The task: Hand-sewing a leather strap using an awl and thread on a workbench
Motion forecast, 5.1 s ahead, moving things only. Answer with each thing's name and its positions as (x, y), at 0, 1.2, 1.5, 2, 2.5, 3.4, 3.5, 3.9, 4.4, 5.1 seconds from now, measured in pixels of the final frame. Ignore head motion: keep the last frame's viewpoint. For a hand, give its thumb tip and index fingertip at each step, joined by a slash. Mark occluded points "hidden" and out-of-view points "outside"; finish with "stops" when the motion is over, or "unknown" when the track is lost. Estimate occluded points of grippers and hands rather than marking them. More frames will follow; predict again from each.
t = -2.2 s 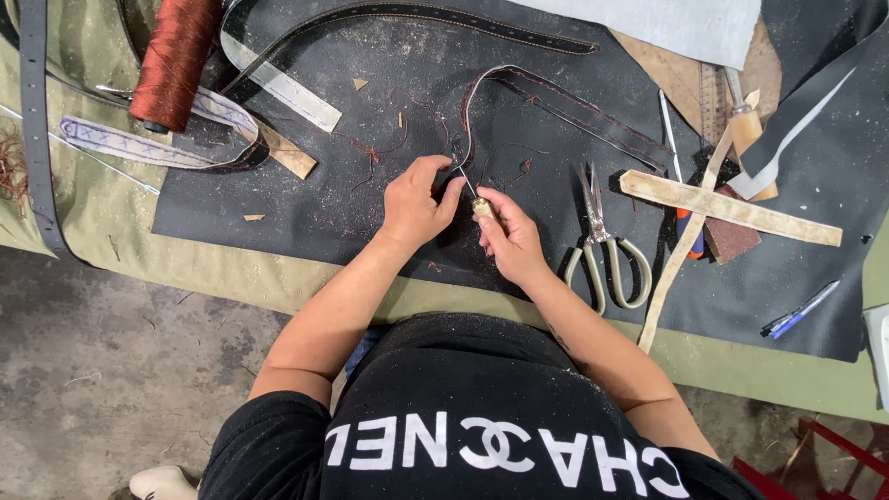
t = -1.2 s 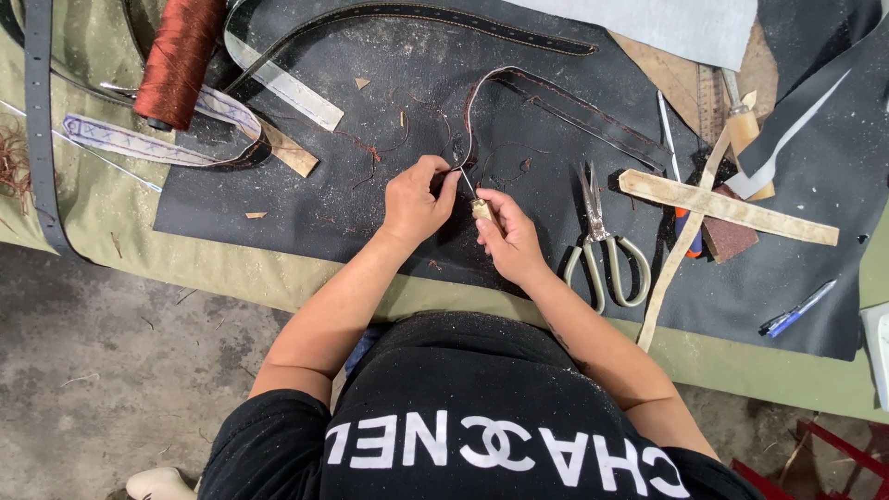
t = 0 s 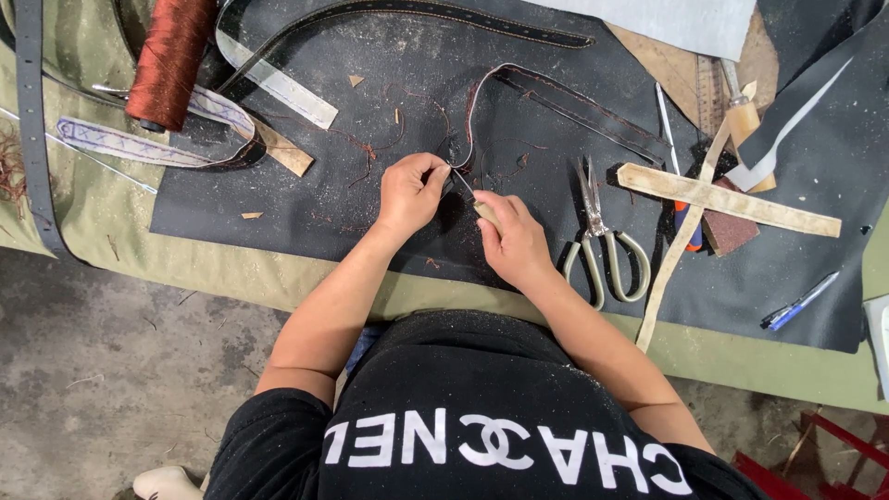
left hand: (443, 165)/(447, 171) (433, 153)/(438, 153) (444, 157)/(441, 153) (448, 165)/(447, 164) (442, 166)/(446, 171) (446, 166)/(444, 168) (446, 169)/(445, 171) (453, 173)/(450, 178) (437, 157)/(442, 158) (438, 159)/(442, 166)

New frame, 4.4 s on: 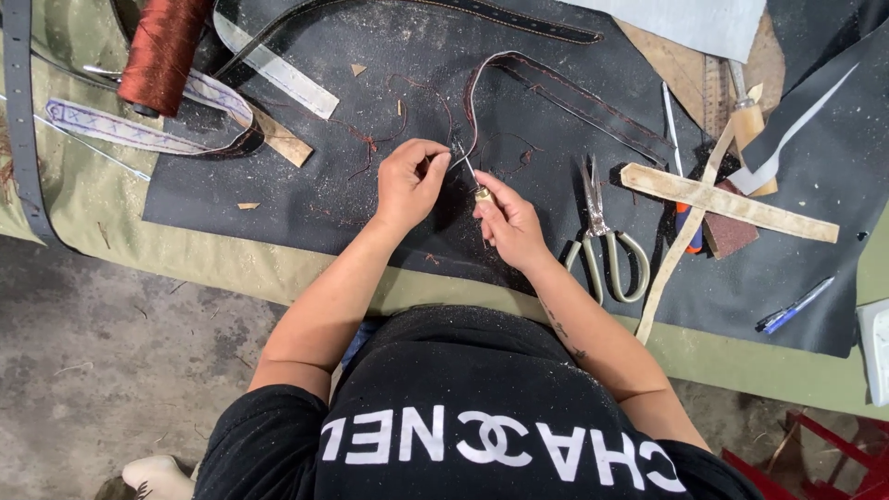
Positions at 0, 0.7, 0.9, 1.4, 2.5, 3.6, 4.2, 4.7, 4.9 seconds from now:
left hand: (442, 151)/(447, 153) (443, 153)/(447, 160) (438, 149)/(439, 148) (467, 177)/(457, 162) (451, 158)/(447, 155) (449, 157)/(449, 156) (450, 166)/(447, 167) (450, 160)/(449, 165) (447, 157)/(449, 167)

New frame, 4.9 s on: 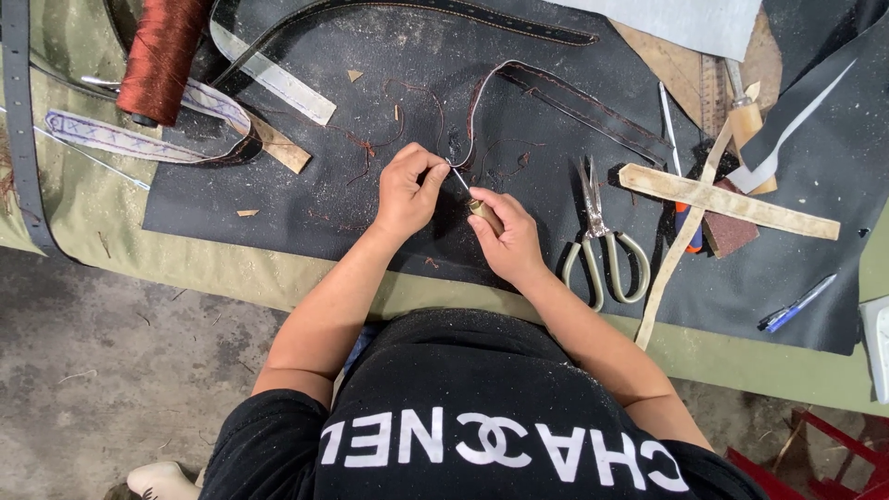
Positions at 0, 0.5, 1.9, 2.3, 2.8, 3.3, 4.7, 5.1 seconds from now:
wooden-handled stitching awl: (478, 208) (487, 216) (526, 211) hidden hidden hidden (498, 238) (498, 238)
length of reddish-brown thread: (440, 133) (442, 133) (444, 153) (447, 153) (454, 162) (464, 166) (472, 178) (511, 188)
left hand: (444, 161)/(446, 171) (446, 163)/(447, 174) (432, 154)/(433, 156) (431, 159)/(433, 141) (435, 161)/(437, 141) (435, 163)/(440, 143) (444, 167)/(450, 170) (442, 167)/(450, 168)
right hand: (473, 217)/(472, 192) (480, 225)/(479, 201) (522, 218)/(522, 194) (483, 196)/(490, 171) (463, 183)/(468, 161) (479, 177)/(482, 175) (498, 210)/(502, 217) (591, 235)/(586, 245)

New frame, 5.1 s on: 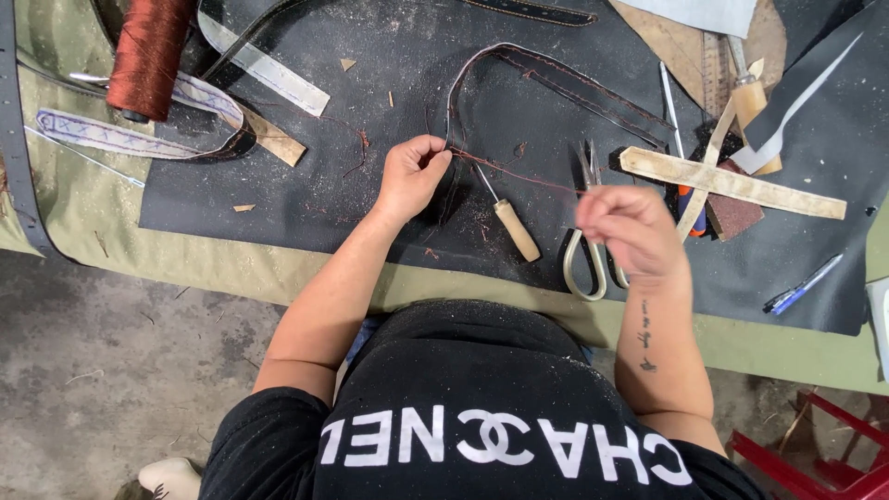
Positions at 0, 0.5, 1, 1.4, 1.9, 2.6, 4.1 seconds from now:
length of reddish-brown thread: (514, 174) (569, 157) (468, 158) (460, 158) (461, 156) (450, 133) (410, 121)
left hand: (443, 155)/(450, 156) (446, 153)/(442, 167) (442, 153)/(450, 157) (444, 151)/(454, 160) (452, 154)/(457, 155) (402, 120)/(407, 123) (442, 144)/(452, 159)
right hand: (597, 219)/(592, 229) (737, 163)/(731, 174) (468, 178)/(479, 136) (460, 168)/(459, 157) (457, 184)/(460, 163) (497, 170)/(505, 141) (457, 178)/(462, 192)

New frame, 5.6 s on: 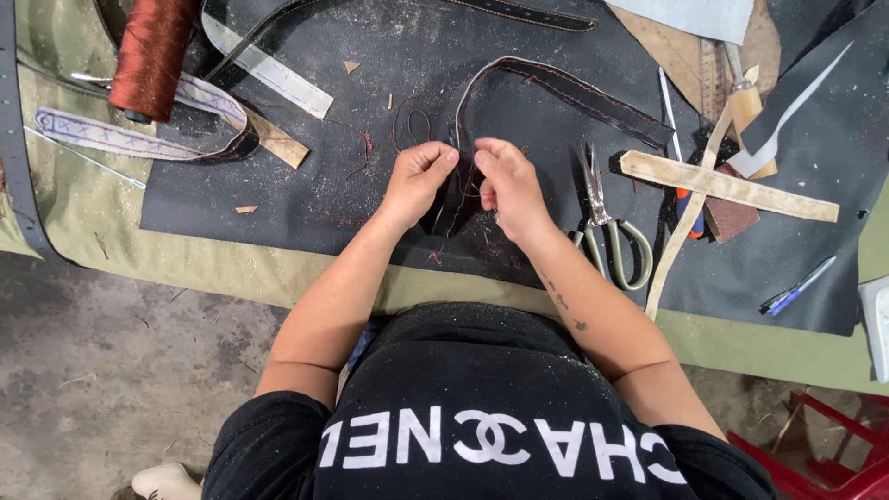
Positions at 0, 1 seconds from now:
left hand: (453, 152)/(461, 167) (468, 167)/(474, 176)
right hand: (478, 155)/(475, 149) (487, 161)/(499, 175)

